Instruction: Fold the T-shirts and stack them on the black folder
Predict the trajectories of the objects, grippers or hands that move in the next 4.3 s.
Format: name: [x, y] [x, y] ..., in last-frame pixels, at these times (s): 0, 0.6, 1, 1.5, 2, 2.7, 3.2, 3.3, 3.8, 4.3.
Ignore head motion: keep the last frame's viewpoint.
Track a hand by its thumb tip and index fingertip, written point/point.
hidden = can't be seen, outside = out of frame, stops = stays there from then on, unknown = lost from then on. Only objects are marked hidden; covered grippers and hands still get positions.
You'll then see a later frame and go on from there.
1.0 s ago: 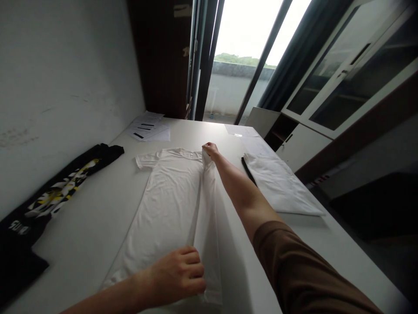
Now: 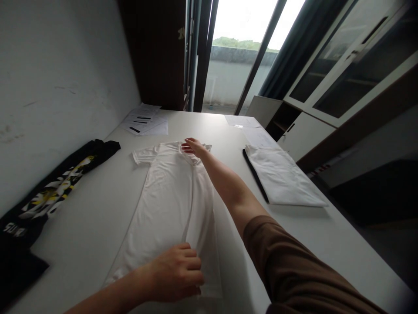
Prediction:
white T-shirt: [170, 205] [173, 204] [175, 201] [176, 201] [175, 200] [180, 205] stops
left hand: [202, 298]/[195, 284] [218, 289]/[227, 256] [217, 296]/[229, 261] [215, 293]/[232, 272] [209, 272]/[218, 242] [232, 287]/[235, 250] unknown
right hand: [187, 140]/[187, 140] [210, 148]/[210, 147] [206, 143]/[211, 144] [208, 145]/[208, 144] [201, 157]/[200, 154] [191, 157]/[192, 151] [189, 152]/[191, 149] [181, 157]/[186, 152] [185, 152]/[184, 152] [199, 150]/[201, 147]

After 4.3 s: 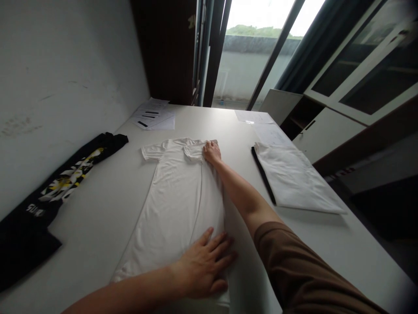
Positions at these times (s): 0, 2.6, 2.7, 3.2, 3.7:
white T-shirt: [183, 201] [201, 207] [201, 206] [202, 197] [202, 199]
left hand: [231, 288]/[239, 255] [201, 278]/[181, 269] [203, 280]/[186, 273] [203, 218]/[197, 223] [201, 152]/[203, 151]

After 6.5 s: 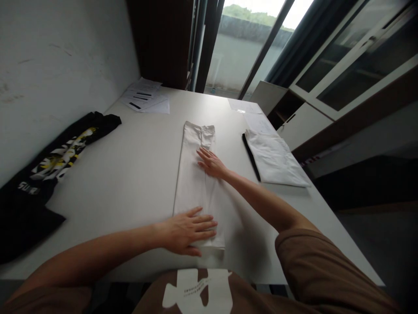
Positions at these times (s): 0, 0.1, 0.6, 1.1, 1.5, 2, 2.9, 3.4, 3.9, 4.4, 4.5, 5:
white T-shirt: [197, 174] [197, 174] [197, 174] [197, 174] [200, 175] [199, 174] [202, 177] [202, 177] [204, 183] [217, 217] [217, 215] [203, 185]
left hand: [204, 256]/[220, 234] [203, 264]/[220, 239] [203, 263]/[218, 252] [204, 218]/[213, 206] [214, 201]/[220, 187] [213, 201]/[219, 185] [213, 204]/[222, 195] [176, 221]/[195, 220] [180, 237]/[195, 218] [190, 235]/[197, 236] [192, 215]/[198, 215] [194, 149]/[192, 154]
right hand: [199, 163]/[197, 152] [199, 171]/[197, 158] [206, 191]/[203, 175] [227, 236]/[217, 225] [226, 237]/[226, 238] [219, 211]/[220, 212] [229, 245]/[218, 227] [222, 232]/[210, 221] [214, 228]/[207, 228] [236, 236]/[227, 240] [238, 220]/[227, 222] [209, 154]/[208, 157]

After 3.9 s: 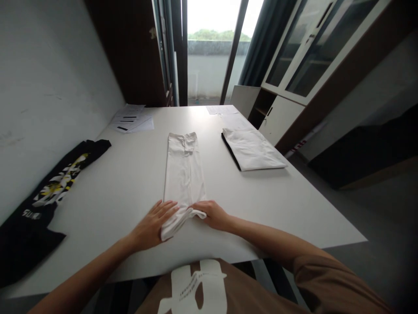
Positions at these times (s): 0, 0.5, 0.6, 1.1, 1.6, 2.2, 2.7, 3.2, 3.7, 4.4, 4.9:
white T-shirt: [184, 179] [190, 200] [189, 198] [187, 183] [188, 183] [186, 178] stops
left hand: [170, 230]/[180, 210] [169, 218]/[180, 223] [169, 202]/[179, 205] [175, 154]/[175, 158] [183, 165]/[184, 158] [178, 167]/[177, 158] [174, 167]/[171, 157] [183, 193]/[183, 176] [180, 216]/[189, 199] [173, 230]/[186, 213] [169, 186]/[171, 185]
right hand: [197, 215]/[192, 216] [205, 212]/[204, 220] [205, 198]/[202, 205] [190, 156]/[189, 158] [190, 159]/[188, 155] [186, 166]/[187, 157] [187, 167]/[190, 156] [188, 179]/[188, 166] [200, 198]/[193, 185] [206, 218]/[194, 206] [206, 190]/[203, 182]

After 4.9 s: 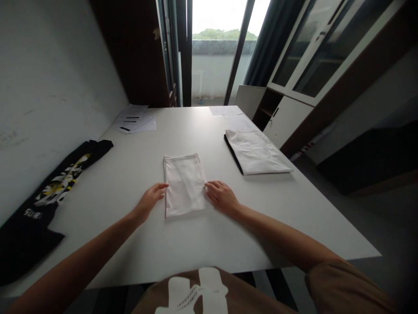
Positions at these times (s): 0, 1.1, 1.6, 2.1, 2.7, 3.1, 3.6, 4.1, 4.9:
white T-shirt: [185, 184] [188, 182] [183, 178] [190, 168] [276, 131] [255, 151] [253, 152] [251, 151] [257, 151]
left hand: [166, 189]/[170, 188] [182, 169]/[177, 161] [197, 208]/[199, 211] [198, 219]/[207, 222] [198, 216]/[207, 220] [197, 214]/[207, 218] [198, 211]/[208, 214] [198, 208]/[208, 209] [199, 208]/[209, 210]
right hand: [205, 195]/[202, 186] [191, 166]/[188, 173] [179, 174]/[179, 172] [189, 161]/[185, 159] [275, 124]/[274, 119] [263, 145]/[264, 144] [259, 139]/[265, 136] [259, 135]/[258, 124] [237, 142]/[242, 138]

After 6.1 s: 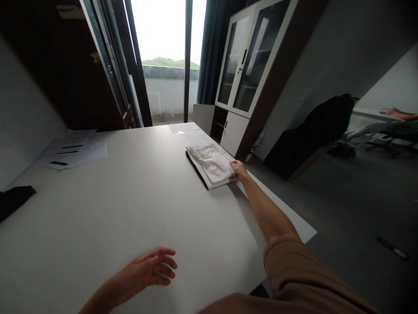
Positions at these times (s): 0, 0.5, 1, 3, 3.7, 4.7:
black T-shirt with yellow and white print: outside outside outside [40, 236] [158, 215] [162, 211]
left hand: [159, 257]/[173, 254] [160, 256]/[173, 254] [160, 258]/[172, 255] [84, 239]/[85, 225] [133, 258]/[145, 247] [126, 182]/[133, 178]
right hand: [230, 163]/[231, 163] [223, 165]/[221, 163] [211, 175]/[211, 175] unknown

